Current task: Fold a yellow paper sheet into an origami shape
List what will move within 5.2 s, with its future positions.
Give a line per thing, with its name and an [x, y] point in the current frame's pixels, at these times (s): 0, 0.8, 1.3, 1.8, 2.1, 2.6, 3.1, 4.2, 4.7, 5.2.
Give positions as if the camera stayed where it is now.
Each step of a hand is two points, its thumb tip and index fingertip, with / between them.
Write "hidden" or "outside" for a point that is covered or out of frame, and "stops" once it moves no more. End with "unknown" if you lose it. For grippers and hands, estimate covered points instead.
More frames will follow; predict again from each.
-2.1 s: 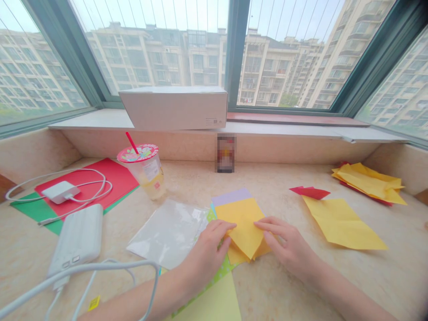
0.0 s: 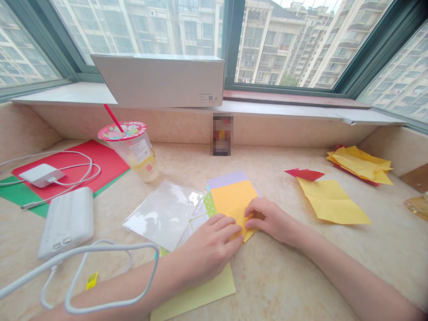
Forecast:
left hand: [238, 245]/[245, 245] [237, 247]/[251, 247] [237, 257]/[246, 249] [235, 248]/[246, 234] [235, 247]/[244, 234] [233, 248]/[239, 240] [234, 247]/[243, 237] [237, 249]/[244, 231] [237, 254]/[242, 228] [239, 250]/[239, 228]
right hand: [248, 223]/[246, 221] [248, 216]/[243, 211] [251, 223]/[244, 225] [244, 216]/[236, 209] [244, 217]/[238, 208] [246, 215]/[240, 208] [245, 215]/[242, 220] [248, 186]/[234, 188] [232, 154]/[226, 159] [247, 237]/[235, 230]

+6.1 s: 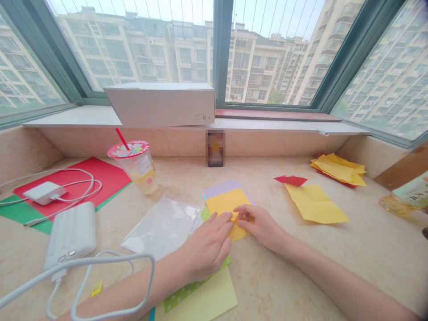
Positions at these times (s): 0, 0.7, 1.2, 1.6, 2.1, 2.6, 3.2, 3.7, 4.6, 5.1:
folded yellow origami paper: [235, 224] [236, 231] [236, 232] [236, 232] [234, 230] [234, 226] [237, 231] [236, 232] [230, 234] [233, 234]
left hand: [229, 242]/[238, 226] [231, 248]/[236, 241] [233, 249]/[236, 241] [234, 250]/[235, 237] [231, 241]/[229, 249] [231, 227]/[229, 227] [241, 234]/[231, 221] [240, 234]/[237, 231] [234, 232]/[233, 228] [232, 223]/[236, 235]
right hand: [239, 220]/[233, 213] [238, 224]/[233, 220] [237, 222]/[233, 223] [238, 221]/[235, 218] [234, 220]/[230, 220] [235, 216]/[234, 217] [242, 221]/[237, 219] [237, 221]/[230, 210] [230, 221]/[225, 217] [234, 221]/[227, 210]

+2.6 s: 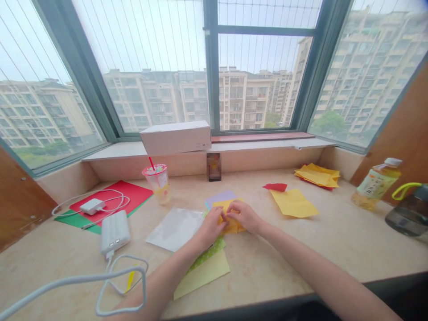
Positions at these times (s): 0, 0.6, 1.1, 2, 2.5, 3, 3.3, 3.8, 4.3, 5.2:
folded yellow origami paper: [229, 221] [228, 220] [228, 222] [224, 224] [226, 223] [226, 222] [227, 223] [228, 224] [230, 231] [229, 222]
left hand: [226, 222]/[225, 221] [229, 218]/[224, 214] [230, 221]/[229, 222] [226, 221]/[227, 221] [223, 212]/[228, 224] [222, 212]/[227, 226] [226, 216]/[228, 224] stops
right hand: [229, 214]/[228, 215] [232, 213]/[228, 212] [228, 213]/[225, 209] [224, 215]/[221, 214] [227, 215]/[222, 208] [226, 214]/[222, 209] [227, 214]/[223, 208] [228, 214]/[225, 209] [228, 217]/[227, 218] [228, 218]/[228, 213]

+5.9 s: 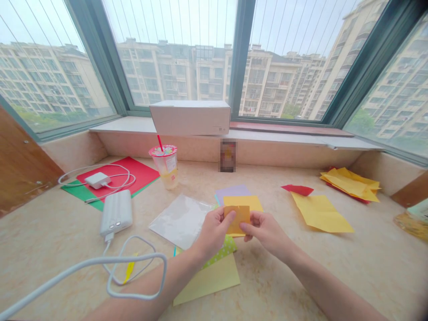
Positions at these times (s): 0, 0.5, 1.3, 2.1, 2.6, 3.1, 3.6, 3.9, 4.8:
folded yellow origami paper: [237, 219] [241, 241] [246, 239] [245, 234] [247, 234] [243, 236] [235, 224] stops
left hand: [237, 213]/[239, 215] [246, 226]/[238, 239] [243, 219]/[250, 235] [239, 214]/[245, 227] [244, 220]/[249, 224] [245, 227]/[242, 224] [237, 217]/[237, 215] stops
right hand: [238, 224]/[238, 226] [240, 223]/[238, 216] [247, 222]/[240, 224] [246, 216]/[242, 214] [249, 211]/[244, 215] [248, 204]/[241, 203] [230, 176]/[229, 180] [229, 175]/[229, 179] [236, 173]/[229, 175]

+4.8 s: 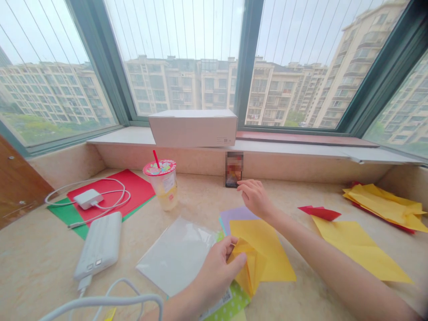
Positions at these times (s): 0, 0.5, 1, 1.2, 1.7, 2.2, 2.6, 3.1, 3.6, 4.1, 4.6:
folded yellow origami paper: [248, 266] [249, 267] [252, 267] [254, 265] [258, 259] [255, 259] [257, 259] [254, 248] [252, 252] [251, 254] [250, 255]
left hand: [251, 256]/[250, 250] [252, 258]/[251, 253] [248, 261]/[247, 237] [252, 262]/[252, 262] [247, 258]/[251, 252] [248, 257]/[252, 250] [251, 257]/[253, 250] [234, 250]/[246, 238] [238, 254]/[251, 250] [239, 255]/[247, 250] [237, 255]/[242, 243]
right hand: [245, 192]/[237, 193] [256, 262]/[249, 255] [255, 274]/[249, 254] [258, 269]/[256, 257] [266, 257]/[261, 248] [263, 260]/[260, 251] [266, 256]/[260, 246] [269, 250]/[259, 240] [270, 260]/[256, 254] [269, 261]/[258, 257] [272, 263]/[255, 256]

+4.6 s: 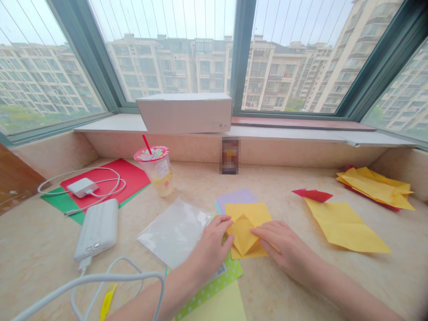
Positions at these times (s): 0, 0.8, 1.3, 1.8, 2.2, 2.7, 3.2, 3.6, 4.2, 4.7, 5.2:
folded yellow origami paper: [243, 235] [250, 245] [249, 247] [249, 250] stops
left hand: [231, 235]/[236, 225] [246, 246]/[243, 234] [241, 241]/[240, 241] [246, 247]/[239, 246] [234, 250]/[239, 247] [239, 248]/[243, 241] [240, 246]/[242, 249] [236, 248]/[244, 244] [238, 246]/[241, 247] [240, 246]/[243, 245] [237, 249]/[241, 246]
right hand: [263, 241]/[248, 235] [261, 240]/[250, 235] [251, 237]/[245, 234] [252, 233]/[247, 235] [254, 237]/[244, 229] [249, 234]/[248, 241] [253, 228]/[245, 233] [226, 174]/[224, 167] [249, 232]/[241, 230] [253, 239]/[244, 238] [264, 236]/[251, 231]

